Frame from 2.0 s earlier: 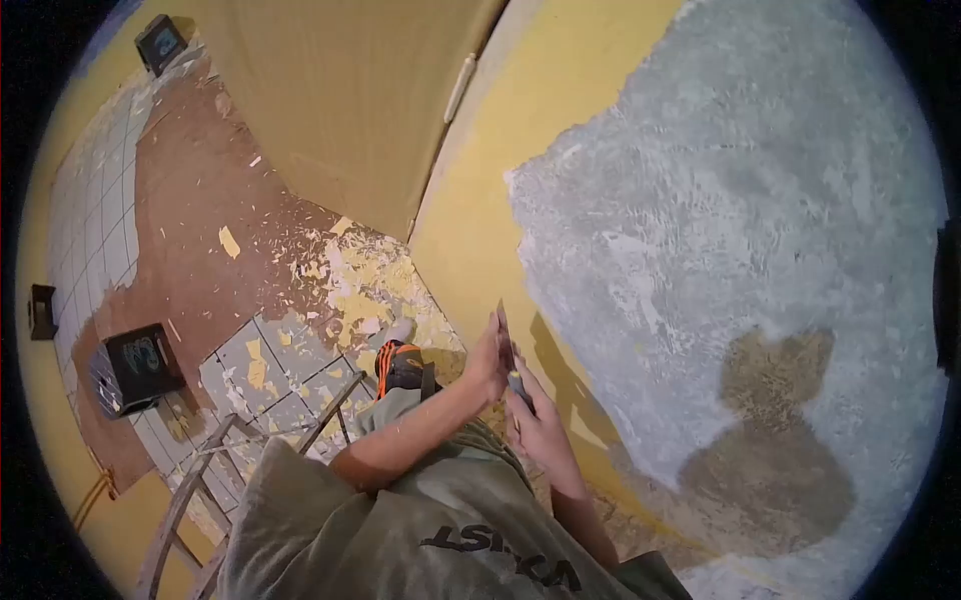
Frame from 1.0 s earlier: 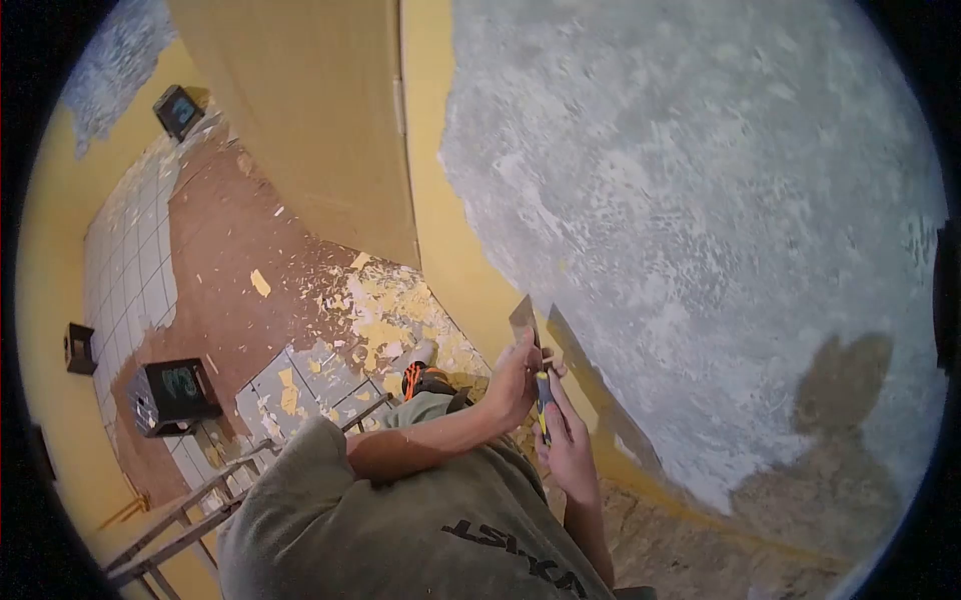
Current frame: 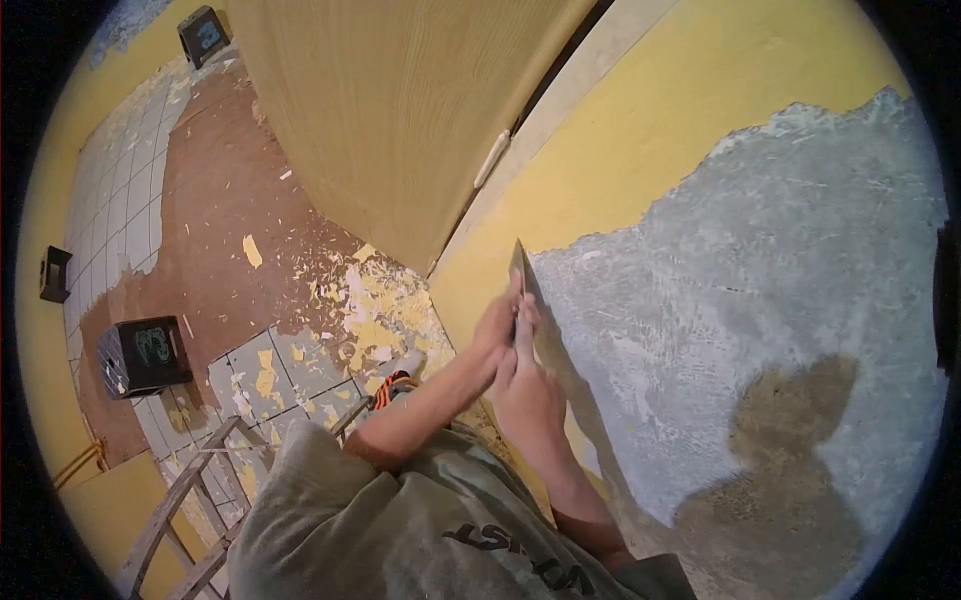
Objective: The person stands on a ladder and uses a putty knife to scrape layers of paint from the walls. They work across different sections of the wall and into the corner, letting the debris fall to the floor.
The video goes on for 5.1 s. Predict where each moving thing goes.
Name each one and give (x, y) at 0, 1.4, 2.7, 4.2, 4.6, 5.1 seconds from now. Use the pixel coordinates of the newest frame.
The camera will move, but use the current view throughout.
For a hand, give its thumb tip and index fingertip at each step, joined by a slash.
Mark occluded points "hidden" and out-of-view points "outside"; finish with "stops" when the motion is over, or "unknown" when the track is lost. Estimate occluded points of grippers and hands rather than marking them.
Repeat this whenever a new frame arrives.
putty knife with black and yellow handle: (520, 300) (518, 316) (600, 560) (607, 529) (599, 531) (595, 598)
left hand: (514, 277)/(522, 295) (518, 286)/(530, 312) (601, 554)/(598, 564) (605, 526)/(598, 529) (601, 524)/(593, 525) (600, 592)/outside
right hand: (506, 364)/(533, 315) (493, 373)/(528, 331) (594, 590)/(602, 574) (586, 556)/(602, 544) (585, 555)/(596, 544) outside

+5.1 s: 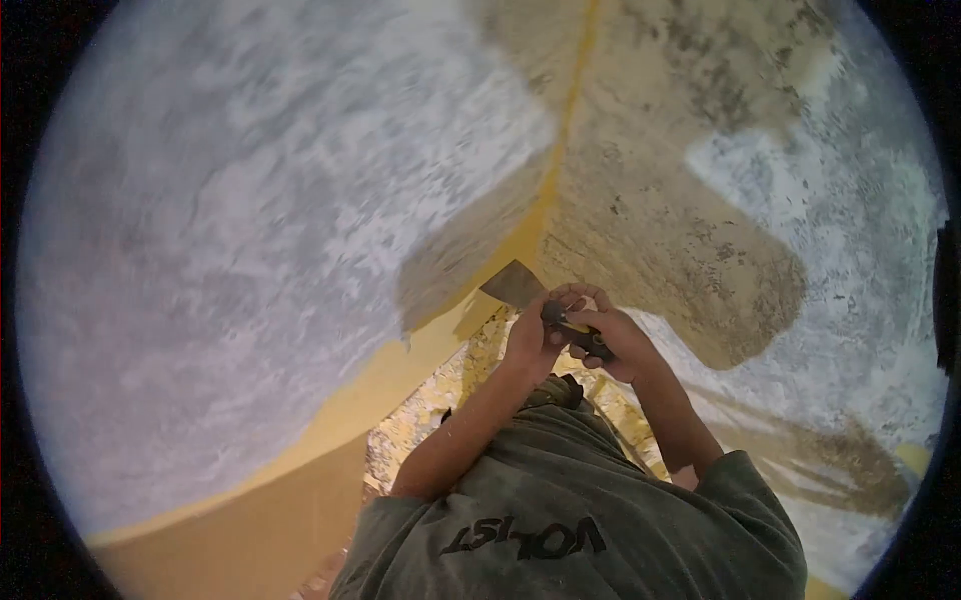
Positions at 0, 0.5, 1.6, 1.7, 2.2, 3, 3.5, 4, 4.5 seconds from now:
putty knife with black and yellow handle: (548, 310) (590, 224) (608, 196) (574, 201) (550, 226) (506, 309) (508, 285) (531, 262) (534, 260)
left hand: (547, 292)/(568, 295) (564, 215)/(601, 213) (474, 334)/(498, 336) (478, 341)/(501, 343) (471, 349)/(494, 349) (493, 290)/(506, 316) (504, 265)/(517, 284) (527, 239)/(535, 257) (532, 235)/(549, 250)
right hand: (573, 313)/(570, 302) (616, 249)/(628, 222) (650, 207)/(641, 229) (578, 191)/(578, 211) (533, 238)/(556, 253) (491, 388)/(501, 383) (516, 323)/(523, 310) (550, 284)/(549, 266) (553, 278)/(550, 263)

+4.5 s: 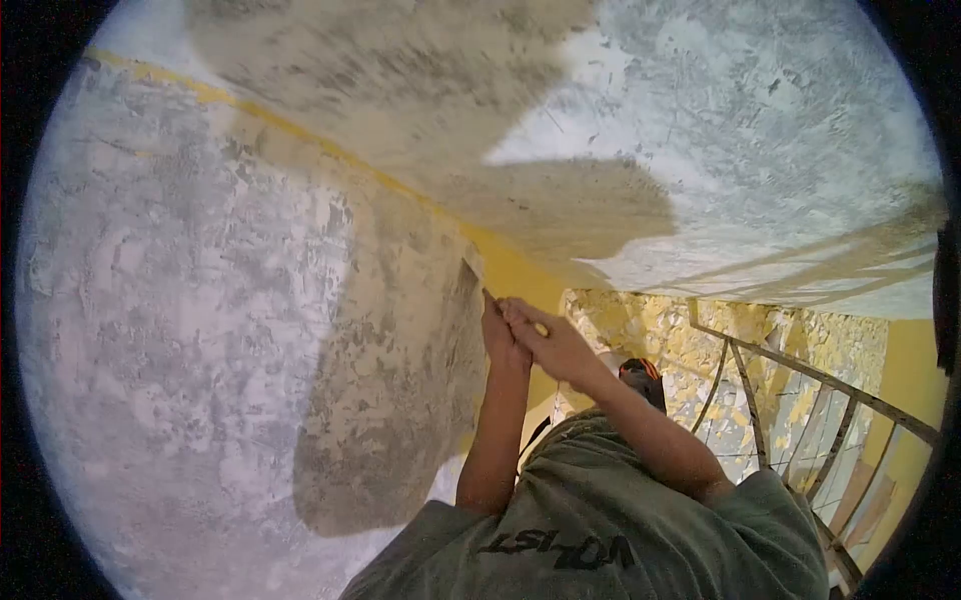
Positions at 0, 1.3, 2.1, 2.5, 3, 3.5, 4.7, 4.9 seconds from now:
putty knife with black and yellow handle: (499, 306) (503, 330) (504, 378) (511, 338) (505, 325) (501, 328) (501, 289) (499, 281)
left hand: (485, 283)/(507, 284) (489, 309)/(507, 305) (496, 361)/(509, 373) (497, 321)/(517, 321) (500, 308)/(515, 312) (489, 314)/(508, 317) (486, 288)/(505, 291) (486, 277)/(509, 280)
right hand: (516, 314)/(512, 297) (515, 344)/(516, 324) (513, 387)/(512, 375) (520, 341)/(516, 347) (515, 331)/(512, 336) (512, 335)/(512, 327) (512, 315)/(512, 299) (510, 306)/(512, 291)

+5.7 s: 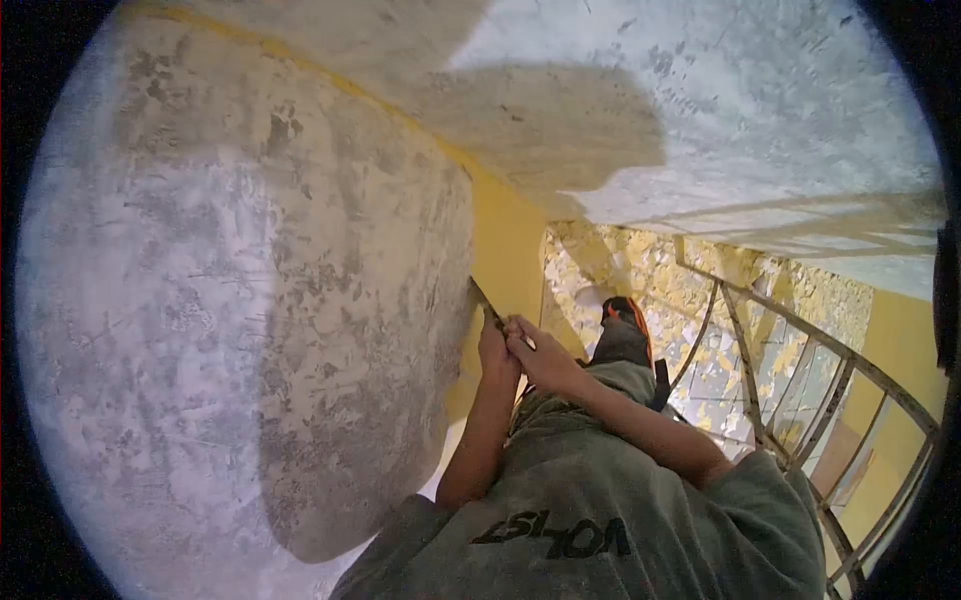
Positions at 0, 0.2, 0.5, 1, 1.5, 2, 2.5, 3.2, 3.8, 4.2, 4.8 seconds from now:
putty knife with black and yellow handle: (502, 322) (494, 331) (499, 321) (497, 298) (494, 290) (493, 283) (501, 246) (499, 237) (496, 211) (539, 238) (496, 362)
left hand: (481, 300)/(504, 302) (481, 315)/(498, 313) (484, 298)/(502, 304) (485, 280)/(506, 287) (484, 279)/(502, 273) (477, 269)/(499, 267) (492, 231)/(509, 234) (485, 214)/(503, 212) (485, 201)/(505, 204) (507, 217)/(529, 219) (493, 344)/(497, 341)
right hand: (512, 330)/(512, 309) (496, 341)/(492, 334) (505, 319)/(500, 316) (502, 305)/(496, 306) (496, 296)/(496, 297) (505, 291)/(499, 284) (510, 252)/(510, 248) (508, 239)/(504, 238) (500, 217)/(500, 223) (540, 239)/(544, 247) (517, 379)/(494, 359)

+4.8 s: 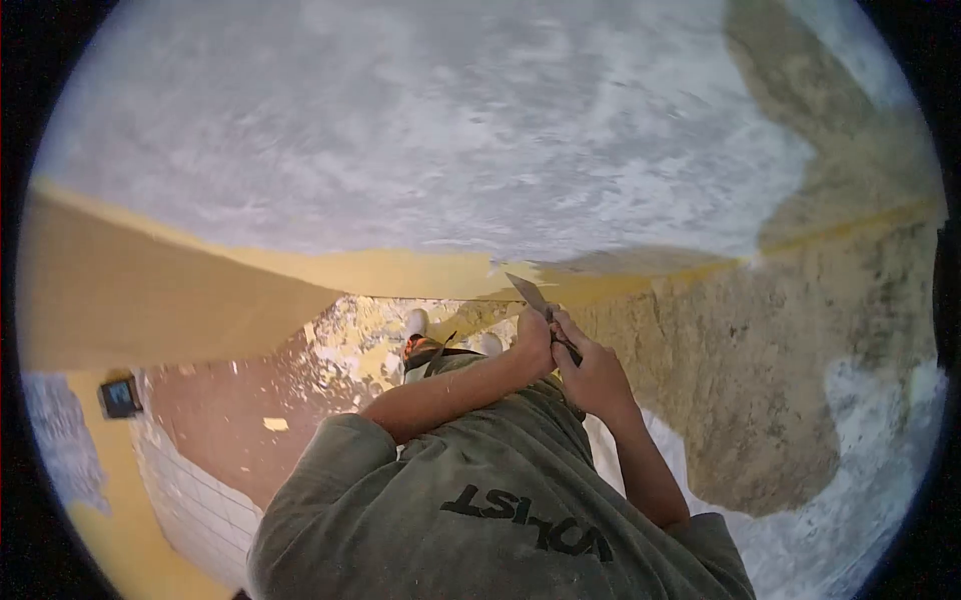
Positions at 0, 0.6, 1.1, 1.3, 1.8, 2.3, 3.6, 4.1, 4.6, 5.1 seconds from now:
putty knife with black and yellow handle: (547, 315) (507, 282) (517, 285) (508, 291) (544, 285) (538, 293) (422, 284) (415, 284) (401, 292) (370, 286)
left hand: (546, 303)/(556, 310) (518, 276)/(520, 283) (521, 280)/(528, 283) (517, 283)/(527, 287) (551, 272)/(559, 279) (547, 275)/(547, 285) (409, 265)/(434, 282) (400, 261)/(429, 271) (382, 266)/(410, 284) (357, 268)/(384, 278)
right hand: (561, 347)/(563, 319) (519, 304)/(522, 284) (522, 301)/(523, 280) (517, 307)/(519, 286) (552, 311)/(557, 286) (535, 316)/(547, 288) (435, 319)/(430, 288) (420, 313)/(414, 280) (401, 314)/(393, 282) (378, 314)/(366, 280)

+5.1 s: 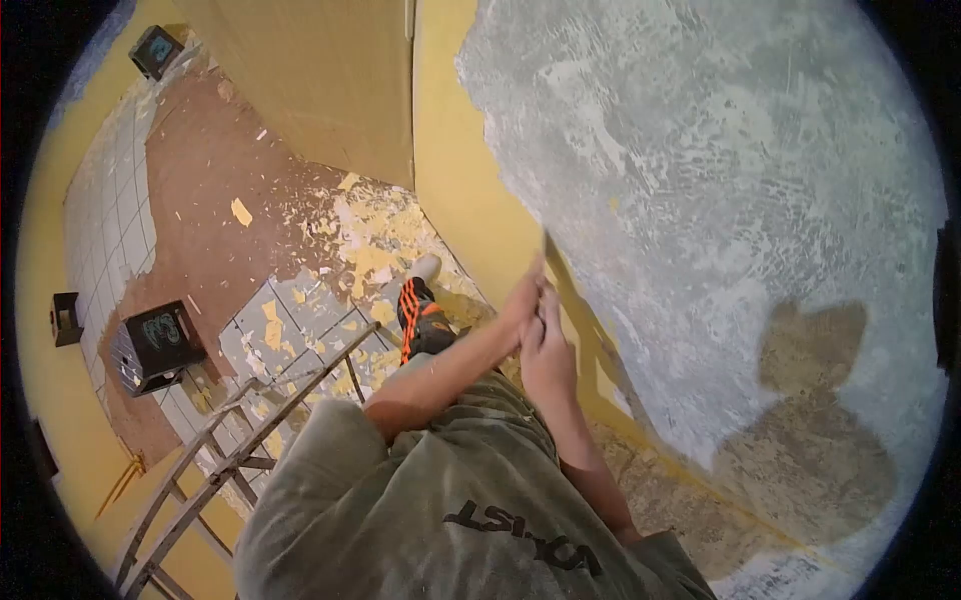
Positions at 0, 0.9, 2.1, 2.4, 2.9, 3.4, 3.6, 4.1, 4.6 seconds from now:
putty knife with black and yellow handle: (541, 282) (605, 364) (568, 345) (569, 335) (556, 316) (587, 384) (608, 403) (620, 437) (613, 454)
left hand: (536, 248)/(547, 283) (601, 337)/(610, 360) (576, 310)/(579, 342) (577, 302)/(577, 330) (562, 282)/(569, 309) (581, 335)/(585, 358) (558, 278)/(548, 282) (582, 274)/(556, 249) (623, 418)/(606, 411)
right hand: (536, 318)/(554, 282) (603, 393)/(602, 384) (563, 360)/(573, 339) (562, 350)/(577, 327) (543, 347)/(556, 327) (587, 407)/(587, 397) (604, 430)/(603, 424) (617, 455)/(617, 450) (595, 470)/(602, 472)

